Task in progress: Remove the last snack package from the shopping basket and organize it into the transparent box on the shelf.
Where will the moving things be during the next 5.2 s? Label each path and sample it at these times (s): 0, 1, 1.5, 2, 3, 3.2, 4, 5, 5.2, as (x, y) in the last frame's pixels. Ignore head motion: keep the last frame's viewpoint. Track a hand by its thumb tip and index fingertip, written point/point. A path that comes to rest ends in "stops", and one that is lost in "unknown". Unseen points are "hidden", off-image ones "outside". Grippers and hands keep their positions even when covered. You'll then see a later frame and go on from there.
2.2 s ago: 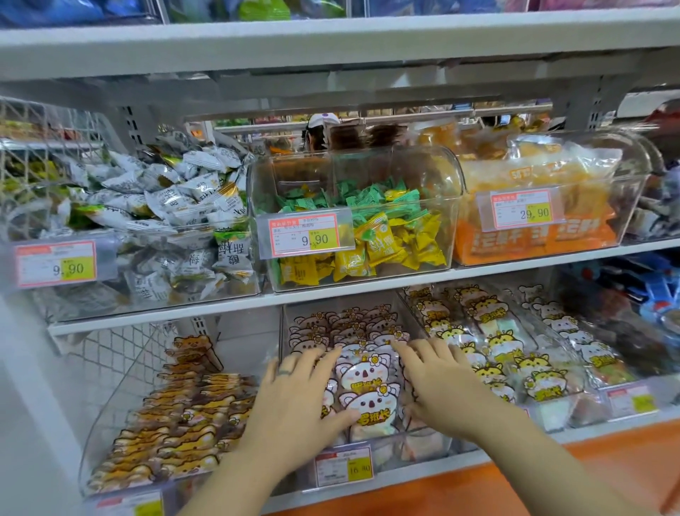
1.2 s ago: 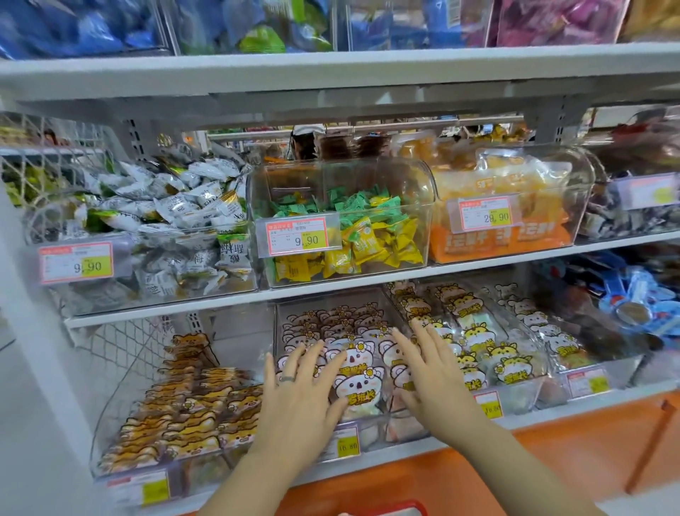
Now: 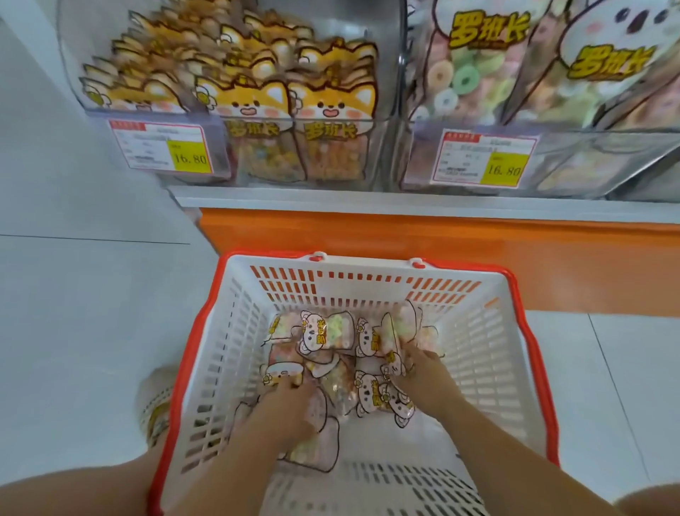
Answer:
koala snack packet: (317, 444) (355, 425) (354, 336) (674, 284) outside outside outside outside outside
koala snack packet: (385, 365) (403, 385) (482, 332) outside outside outside outside outside outside
left hand: (313, 432)/(318, 392) (322, 427)/(338, 393) (323, 274)/(344, 278) (636, 126)/(603, 107) outside outside outside outside outside
right hand: (392, 379)/(401, 346) (425, 372)/(443, 391) (500, 252)/(511, 284) (615, 239)/(640, 280) outside outside outside outside outside

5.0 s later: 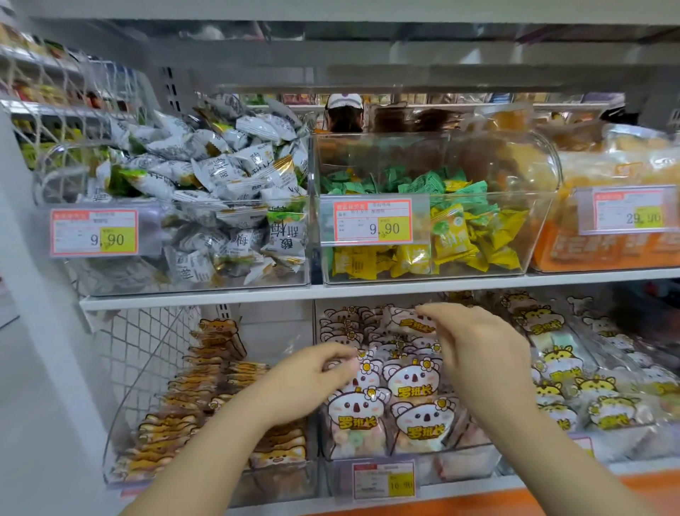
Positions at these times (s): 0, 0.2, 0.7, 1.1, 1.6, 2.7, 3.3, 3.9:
koala snack packet: (410, 325) (375, 338) (345, 348) (344, 350) (343, 350) (346, 351) (345, 356) (345, 356)
left hand: (359, 357)/(364, 347) (350, 366)/(368, 352) (331, 367)/(344, 361) (311, 361)/(313, 343) (323, 348)/(329, 346) (327, 361)/(334, 358) outside outside
right hand: (446, 337)/(424, 313) (401, 339)/(378, 324) (363, 335)/(339, 328) (370, 337)/(342, 340) (369, 337)/(343, 345) (369, 341)/(360, 343) (358, 514)/(347, 505) outside

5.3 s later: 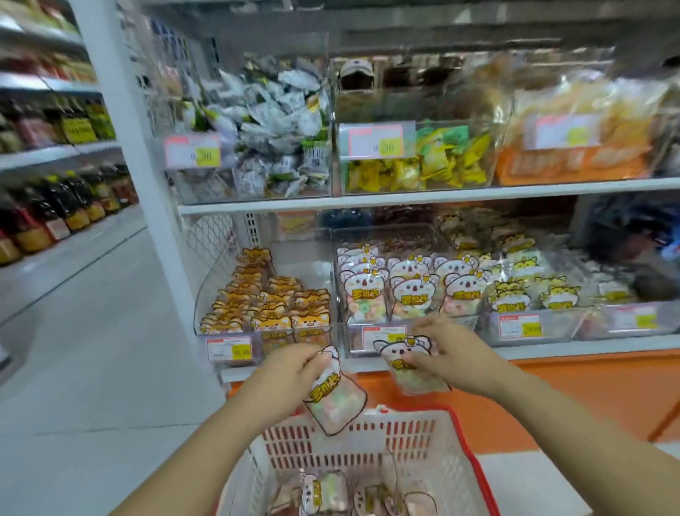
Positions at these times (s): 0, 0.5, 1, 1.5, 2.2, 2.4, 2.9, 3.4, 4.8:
koala snack packet: (333, 394) (349, 320) (352, 297) (349, 314) (332, 296) (321, 291) (314, 290) (313, 286) (293, 248)
koala snack packet: (412, 364) (435, 201) (380, 227) (359, 238) (354, 240) (351, 248) (359, 239) (356, 243) (351, 252)
left hand: (329, 355)/(315, 380) (352, 277)/(340, 302) (364, 270)/(349, 281) (357, 294)/(357, 305) (340, 267)/(324, 286) (324, 257)/(308, 275) (312, 255)/(295, 274) (308, 250)/(294, 270) (290, 253)/(282, 240)
right hand: (400, 356)/(406, 343) (455, 220)/(438, 202) (400, 232)/(386, 219) (376, 236)/(365, 233) (368, 237)/(367, 242) (366, 246)/(362, 247) (379, 236)/(374, 238) (368, 248)/(368, 246) (370, 246)/(358, 248)

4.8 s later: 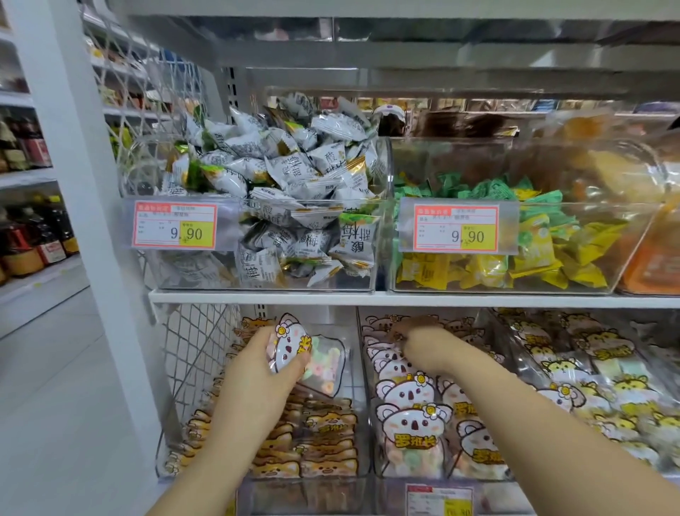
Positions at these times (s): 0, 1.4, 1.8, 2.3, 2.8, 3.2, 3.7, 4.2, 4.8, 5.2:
koala snack packet: (309, 355) (510, 368) (471, 332) (411, 327) (397, 330) (392, 322) (388, 335) (383, 335) (392, 329) (392, 329)
left hand: (305, 358)/(295, 339) (431, 426)/(425, 365) (439, 372)/(392, 332) (436, 397)/(391, 338) (426, 418)/(404, 366) (422, 415)/(398, 367) (415, 399)/(396, 354) (414, 395)/(396, 354) (419, 406)/(403, 357) (436, 405)/(407, 345)
right hand: (409, 343)/(391, 339) (529, 394)/(505, 356) (485, 343)/(469, 318) (427, 327)/(415, 314) (414, 327)/(405, 316) (411, 319)/(403, 310) (400, 333)/(394, 315) (408, 338)/(386, 326) (406, 379)/(398, 348) (416, 360)/(397, 331)

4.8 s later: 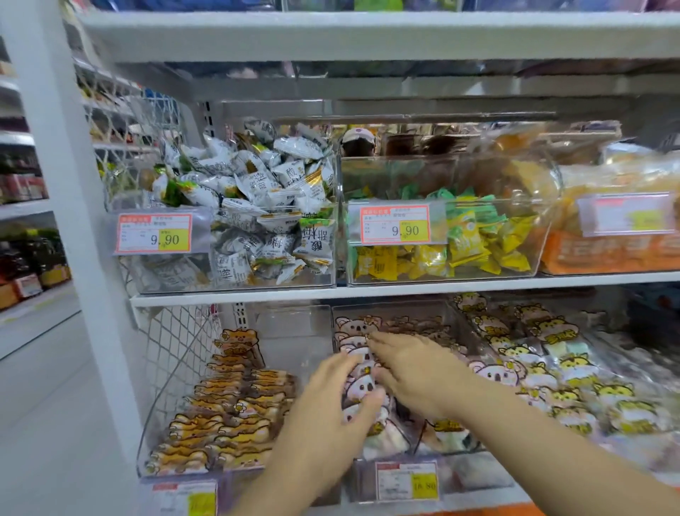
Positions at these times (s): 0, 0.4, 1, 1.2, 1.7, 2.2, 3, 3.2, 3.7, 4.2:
left hand: (380, 387)/(367, 347) (398, 387)/(373, 338) outside outside outside outside outside outside outside outside
right hand: (373, 370)/(367, 344) (382, 351)/(365, 328) outside outside outside outside outside outside outside outside

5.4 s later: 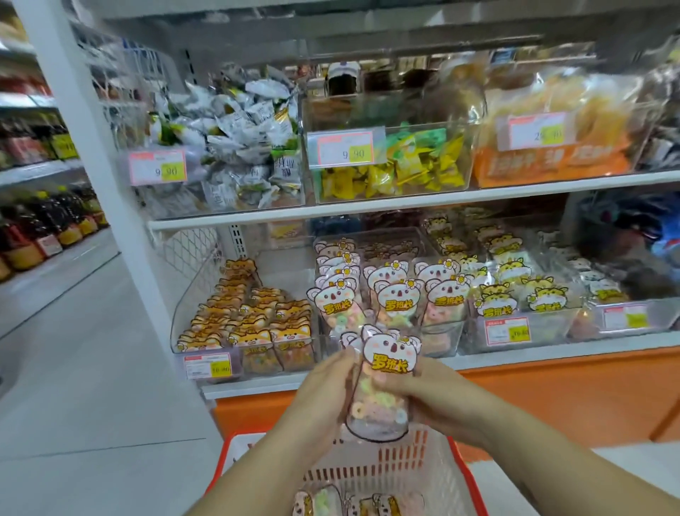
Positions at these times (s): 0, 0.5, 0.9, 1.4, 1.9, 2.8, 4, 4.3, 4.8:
koala snack packet: (354, 367) (400, 349) (400, 351) (395, 353) (394, 335) (397, 345) (397, 343) (403, 354) (368, 338)
koala snack packet: (382, 384) (407, 356) (406, 357) (399, 362) (398, 345) (404, 354) (406, 350) (409, 362) (395, 343)
left hand: (362, 339)/(364, 354) (350, 341)/(368, 318) (334, 371)/(363, 346) (348, 342)/(363, 322) (348, 328)/(362, 306) (332, 372)/(359, 328) (331, 383)/(349, 349) (340, 348)/(361, 311) (382, 361)/(369, 329)
right hand: (369, 389)/(357, 374) (416, 362)/(410, 335) (413, 366)/(406, 338) (408, 368)/(406, 343) (403, 350)/(406, 333) (401, 367)/(404, 340) (407, 364)/(404, 337) (409, 373)/(403, 343) (378, 352)/(379, 324)

